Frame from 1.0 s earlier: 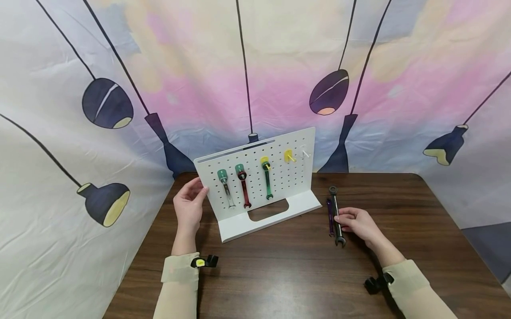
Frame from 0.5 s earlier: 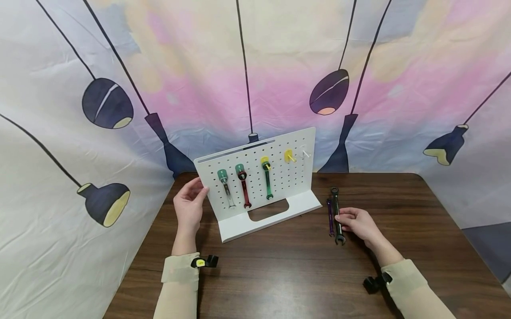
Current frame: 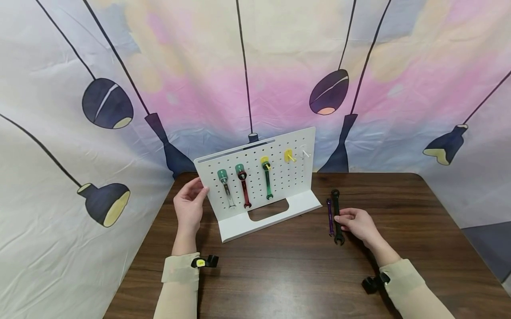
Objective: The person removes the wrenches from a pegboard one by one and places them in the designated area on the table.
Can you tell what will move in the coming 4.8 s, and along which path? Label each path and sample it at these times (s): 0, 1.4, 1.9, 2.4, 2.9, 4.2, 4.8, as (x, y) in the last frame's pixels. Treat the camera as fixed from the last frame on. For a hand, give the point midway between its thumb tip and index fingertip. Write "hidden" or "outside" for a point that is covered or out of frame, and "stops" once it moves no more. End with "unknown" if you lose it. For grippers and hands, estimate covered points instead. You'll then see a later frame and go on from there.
right hand: (331, 217) (331, 219) (332, 218) (332, 218) (332, 217) (335, 207) (315, 197)

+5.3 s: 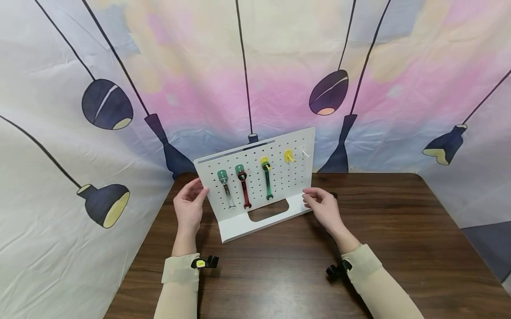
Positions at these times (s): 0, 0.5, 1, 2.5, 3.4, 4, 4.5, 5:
right hand: (298, 194) (286, 194) (276, 193) (263, 187) (260, 190) stops

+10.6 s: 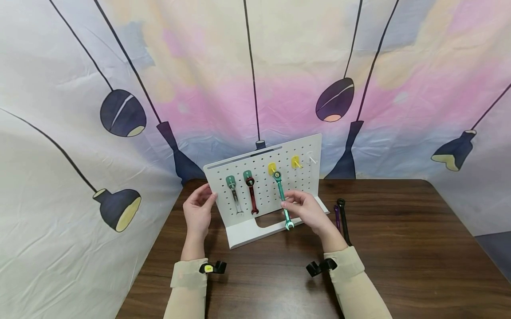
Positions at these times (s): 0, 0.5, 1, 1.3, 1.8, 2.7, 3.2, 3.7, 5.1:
green combination wrench: (283, 199) (282, 200) (280, 201) (281, 201) (287, 206) (305, 219) (315, 219) (331, 217) (357, 223)
right hand: (275, 201) (275, 202) (274, 204) (273, 204) (281, 211) (298, 220) (308, 219) (324, 217) (352, 222)

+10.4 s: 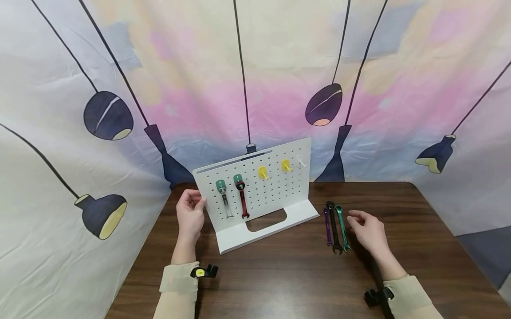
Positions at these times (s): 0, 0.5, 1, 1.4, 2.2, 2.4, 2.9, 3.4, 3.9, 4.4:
right hand: (344, 216) (331, 210) (313, 209) (307, 209) (282, 215) (277, 213) (266, 209) (256, 208) (244, 205) (240, 202)

